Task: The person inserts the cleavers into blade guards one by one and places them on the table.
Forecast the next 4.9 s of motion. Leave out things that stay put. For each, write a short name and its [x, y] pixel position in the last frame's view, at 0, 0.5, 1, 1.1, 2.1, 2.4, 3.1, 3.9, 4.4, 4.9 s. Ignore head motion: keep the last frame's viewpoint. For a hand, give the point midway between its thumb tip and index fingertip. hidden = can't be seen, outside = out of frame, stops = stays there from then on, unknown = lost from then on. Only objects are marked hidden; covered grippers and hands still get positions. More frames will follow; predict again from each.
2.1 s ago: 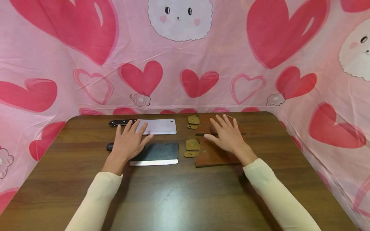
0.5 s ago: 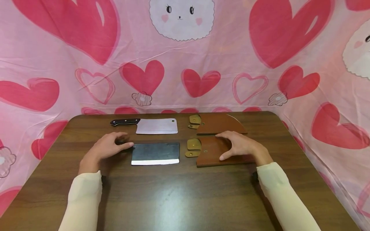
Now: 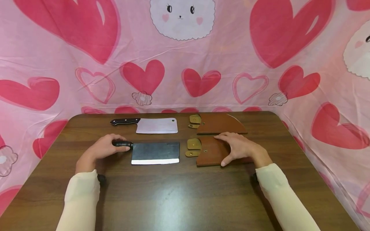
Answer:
dark-bladed cleaver with round black handle: [149, 152] [149, 152] [149, 151] [149, 150] [155, 139] [156, 140] [159, 137] stops
rectangular brown leather blade guard: [219, 151] [219, 151] [219, 151] [219, 150] [211, 142] [210, 140] [208, 139] [203, 138] [200, 139] [197, 139]
left hand: [126, 145] [127, 147] [126, 146] [126, 145] [129, 136] [131, 135] [134, 133] [135, 131] [136, 131] [138, 130]

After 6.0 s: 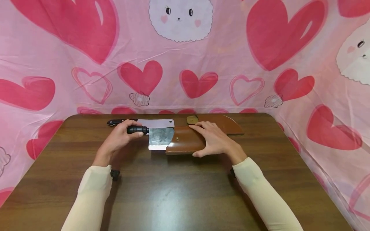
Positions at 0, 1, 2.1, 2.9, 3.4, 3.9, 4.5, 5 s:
rectangular brown leather blade guard: [190, 140] [187, 140] [183, 140] [181, 140] stops
left hand: [140, 130] [143, 130] [148, 130] [150, 130] [151, 130] [153, 130] [156, 131] [156, 133]
right hand: [191, 141] [187, 141] [183, 141] [182, 141] [181, 141] [181, 141] stops

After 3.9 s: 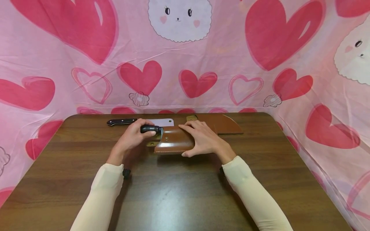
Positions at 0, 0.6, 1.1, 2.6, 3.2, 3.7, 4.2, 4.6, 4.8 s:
dark-bladed cleaver with round black handle: [154, 130] [155, 130] [155, 132] [156, 140] stops
rectangular brown leather blade guard: [180, 140] [179, 140] [180, 142] [183, 151] [183, 152] stops
left hand: [153, 130] [155, 131] [156, 133] [157, 143] [157, 143] [157, 142] [149, 133] [142, 128] [140, 127]
right hand: [180, 141] [180, 142] [180, 143] [181, 152] [181, 153] [181, 149] [188, 140] [193, 135] [197, 132]

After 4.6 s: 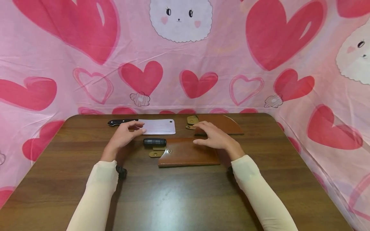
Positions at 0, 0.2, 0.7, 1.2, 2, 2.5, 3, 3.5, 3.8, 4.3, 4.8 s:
curved brown leather blade guard: [219, 123] [219, 123] [219, 123] [219, 123] [205, 124] [207, 124] [205, 124] [208, 123] [207, 122] [202, 123] [201, 125]
left hand: [143, 128] [140, 127] [131, 122] [132, 121] [131, 123] [129, 123] [128, 123] [129, 122] [129, 121] [130, 121] [134, 120]
right hand: [194, 135] [197, 132] [206, 127] [211, 126] [211, 127] [211, 126] [210, 126] [211, 125] [211, 125] [209, 127] [205, 127]

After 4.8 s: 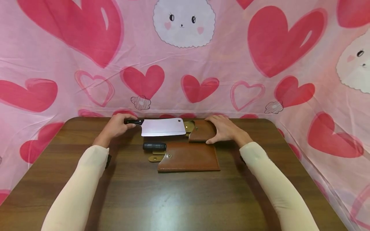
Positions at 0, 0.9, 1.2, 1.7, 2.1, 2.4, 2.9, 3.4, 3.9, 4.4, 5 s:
silver cleaver with riveted black handle: [157, 126] [160, 128] [159, 128] [161, 130] [161, 130] [161, 130] [162, 130] [162, 129] stops
curved brown leather blade guard: [206, 131] [203, 131] [202, 131] [199, 132] [198, 132] [197, 132] [195, 132] [193, 132] [192, 132] [189, 132] [188, 133]
left hand: [134, 123] [137, 124] [137, 123] [140, 124] [140, 125] [142, 126] [144, 126] [146, 125] [147, 125] [150, 124] [154, 125]
right hand: [206, 131] [203, 131] [202, 131] [198, 132] [198, 133] unknown

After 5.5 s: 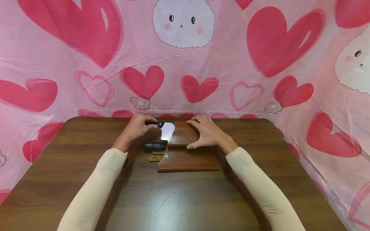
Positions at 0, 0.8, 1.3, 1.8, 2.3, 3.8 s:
left hand: [156, 125] [160, 124] [160, 123] stops

